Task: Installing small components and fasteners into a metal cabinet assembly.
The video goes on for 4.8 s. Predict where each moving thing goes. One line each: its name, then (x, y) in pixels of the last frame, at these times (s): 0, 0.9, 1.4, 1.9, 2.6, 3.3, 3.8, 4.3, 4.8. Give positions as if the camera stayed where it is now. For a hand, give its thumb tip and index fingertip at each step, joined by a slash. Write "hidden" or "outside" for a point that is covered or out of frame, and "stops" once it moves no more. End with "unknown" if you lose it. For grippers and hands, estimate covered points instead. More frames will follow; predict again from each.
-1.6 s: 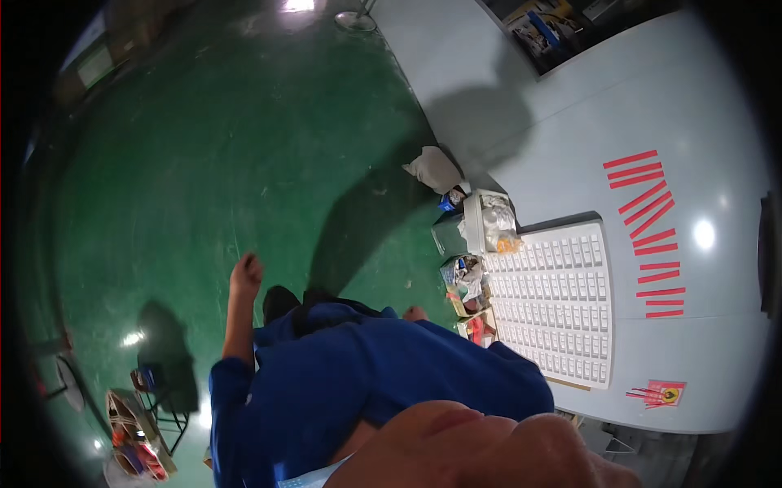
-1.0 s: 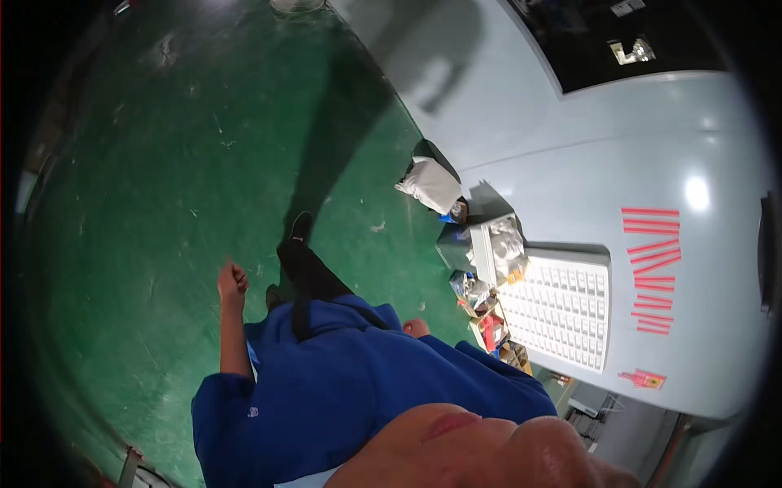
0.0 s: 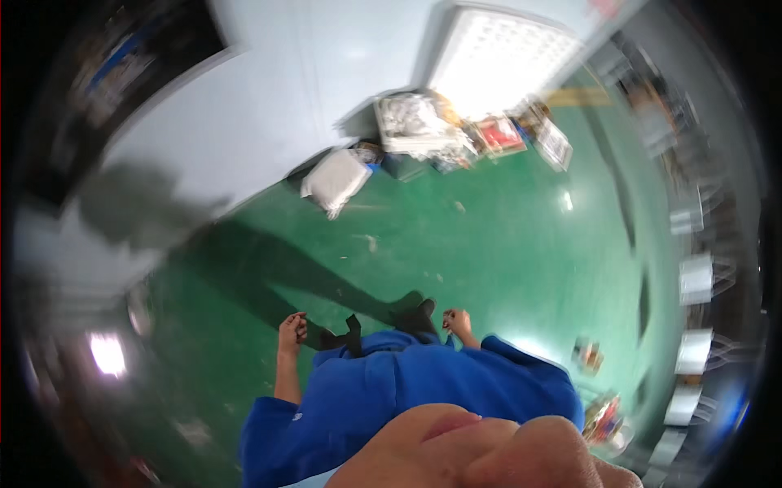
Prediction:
left hand: (299, 316)/(305, 315) (588, 169)/(588, 174) (604, 162)/(603, 167) (606, 135)/(608, 139) (623, 115)/(622, 118) (624, 101)/(623, 105) (630, 113)/(627, 115) (632, 119)/(630, 121) (617, 96)/(615, 97)
right hand: (444, 316)/(444, 314) (587, 290)/(586, 296) (616, 254)/(614, 259) (632, 207)/(631, 208) (630, 157)/(629, 158) (621, 132)/(621, 135) (630, 132)/(630, 133) (618, 107)/(617, 108) (605, 85)/(604, 85)

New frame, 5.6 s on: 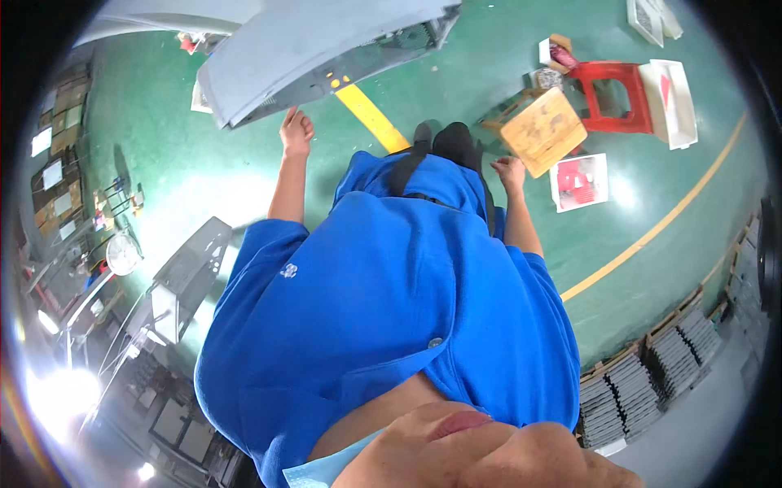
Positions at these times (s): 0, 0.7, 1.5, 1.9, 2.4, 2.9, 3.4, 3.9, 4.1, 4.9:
handful of small white caps: hidden hidden (508, 46) (521, 67) (464, 22) hidden hidden hidden hidden hidden
left hand: (303, 113)/(298, 105) (397, 124)/(399, 122) (503, 31)/(509, 36) (515, 52)/(520, 62) (459, 7)/(462, 5) (442, 0)/outside (429, 2)/outside (420, 0)/outside (447, 25)/(447, 20) (626, 101)/(631, 101)
right hand: (491, 162)/(498, 163) (550, 68)/(553, 68) (542, 40)/(542, 42) (563, 62)/(559, 61) (559, 57)/(556, 57) (555, 52)/(553, 53) (549, 50)/(548, 50) (550, 44)/(550, 45) (546, 38)/(547, 40) (532, 58)/(531, 59)

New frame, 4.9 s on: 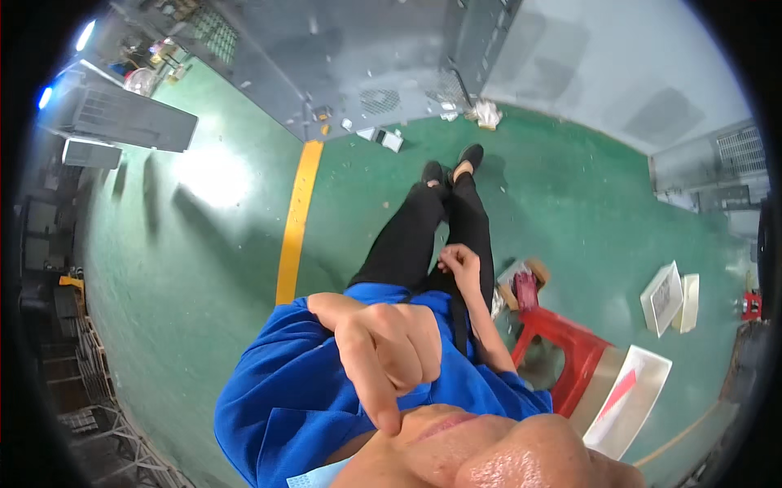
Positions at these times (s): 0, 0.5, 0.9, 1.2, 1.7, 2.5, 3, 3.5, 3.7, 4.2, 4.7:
handful of small white caps: hidden (422, 247) (407, 227) (370, 221) hidden hidden hidden (272, 178) (292, 184) hidden hidden
gray metal cabinet shell: (354, 61) (354, 61) (354, 61) (354, 61) (354, 61) (319, 86) (314, 76) (140, 97) stops
left hand: (392, 405)/(385, 416) (415, 213)/(448, 206) (395, 200)/(431, 189) (364, 189)/(394, 175) (303, 157)/(316, 146) (238, 145)/(246, 136) (242, 147)/(252, 137) (255, 159)/(271, 152) (269, 170)/(289, 167) (351, 146)/(372, 149) (451, 142)/(467, 148)
right hand: (446, 253)/(444, 253) (467, 218)/(467, 207) (420, 249)/(409, 235) (378, 220)/(375, 212) (298, 171)/(296, 167) (217, 139)/(217, 138) (219, 147)/(219, 145) (238, 153)/(244, 145) (271, 165)/(273, 158) (369, 158)/(367, 152) (462, 158)/(464, 155)

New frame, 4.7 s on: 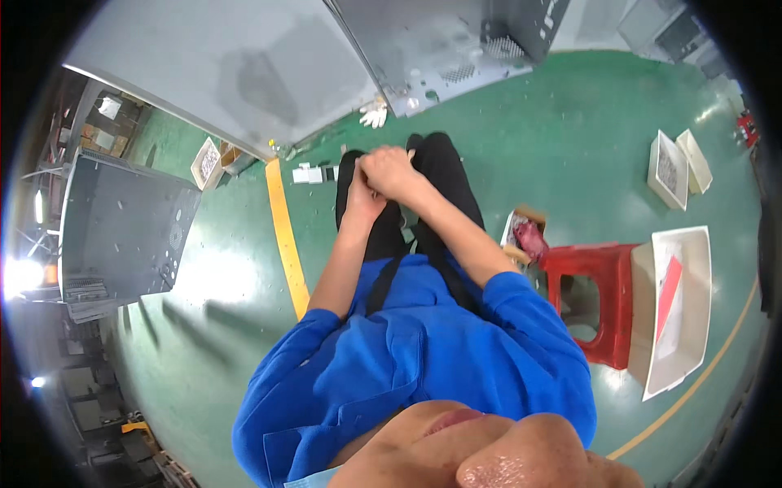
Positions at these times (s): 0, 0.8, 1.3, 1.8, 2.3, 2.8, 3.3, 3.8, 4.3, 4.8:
gray metal cabinet shell: (446, 46) (446, 46) (365, 68) (339, 69) (326, 52) (247, 99) (247, 99) (247, 99) (238, 100) (245, 93)
left hand: (359, 163)/(376, 160) (351, 163)/(363, 162) (303, 134)/(310, 125) (294, 135)/(302, 121) (305, 143)/(310, 131) (266, 202)/(274, 187) (258, 230)/(261, 214) (182, 208)/(175, 197) (203, 188)/(194, 178) (213, 186)/(204, 177)
right hand: (370, 174)/(372, 170) (355, 179)/(355, 175) (349, 180)/(343, 173) (245, 125)/(240, 117) (242, 131)/(238, 124) (275, 220)/(270, 215) (263, 249)/(264, 247) (173, 195)/(171, 193) (131, 163)/(131, 159) (141, 167)/(139, 164)

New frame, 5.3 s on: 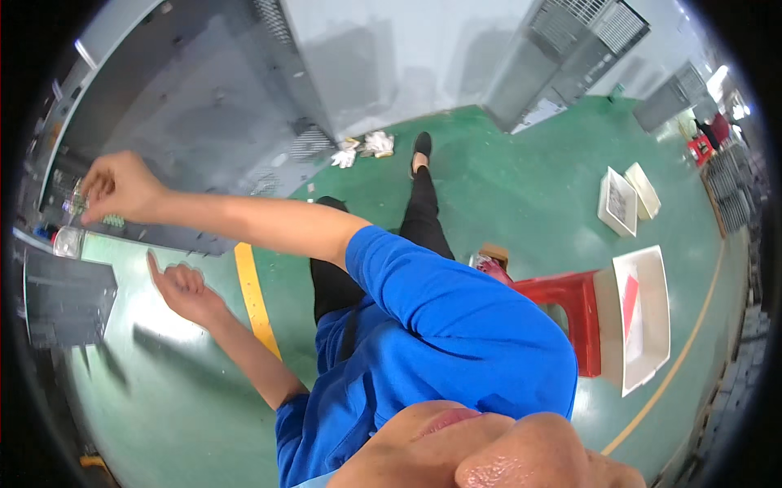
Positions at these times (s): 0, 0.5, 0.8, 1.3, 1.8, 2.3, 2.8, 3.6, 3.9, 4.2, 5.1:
gray metal cabinet shell: (562, 61) (562, 61) (562, 61) (562, 61) (496, 25) (497, 33) (470, 58) (434, 66) (449, 105) (421, 123) (421, 123)
left hand: (163, 267)/(153, 250) (250, 211)/(276, 212) (288, 193)/(311, 201) (335, 201)/(350, 199) (341, 185)/(356, 187) (391, 108)/(379, 92) (423, 142)/(406, 111) (409, 131)/(392, 111) (392, 140)/(378, 123) (368, 197)/(377, 196) (366, 223)/(375, 214)
right hand: (92, 219)/(97, 204) (281, 221)/(281, 214) (314, 205)/(316, 197) (591, 25)/(597, 24) outside outside outside (503, 6)/outside (499, 29)/(477, 20) (394, 199)/(392, 195) (383, 231)/(381, 229)

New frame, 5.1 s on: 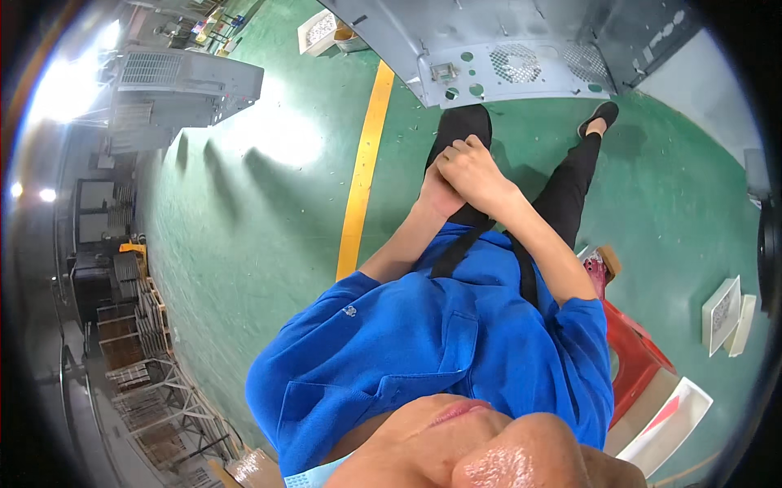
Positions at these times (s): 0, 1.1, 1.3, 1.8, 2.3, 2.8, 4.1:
handful of small white caps: hidden hidden hidden hidden hidden (480, 154) (523, 165)
gray metal cabinet shell: (513, 46) (486, 3) (462, 1) (477, 24) (483, 41) (432, 65) hidden
left hand: (444, 151)/(459, 145) (418, 76)/(429, 70) (406, 76)/(416, 70) (404, 81)/(412, 75) (400, 86)/(409, 83) (477, 140)/(485, 131) (516, 141)/(543, 143)
right hand: (452, 173)/(451, 169) (478, 169)/(478, 165) (484, 173)/(484, 169) (509, 171)/(512, 167) (527, 164)/(529, 159) (531, 185)/(533, 181) (557, 147)/(558, 138)

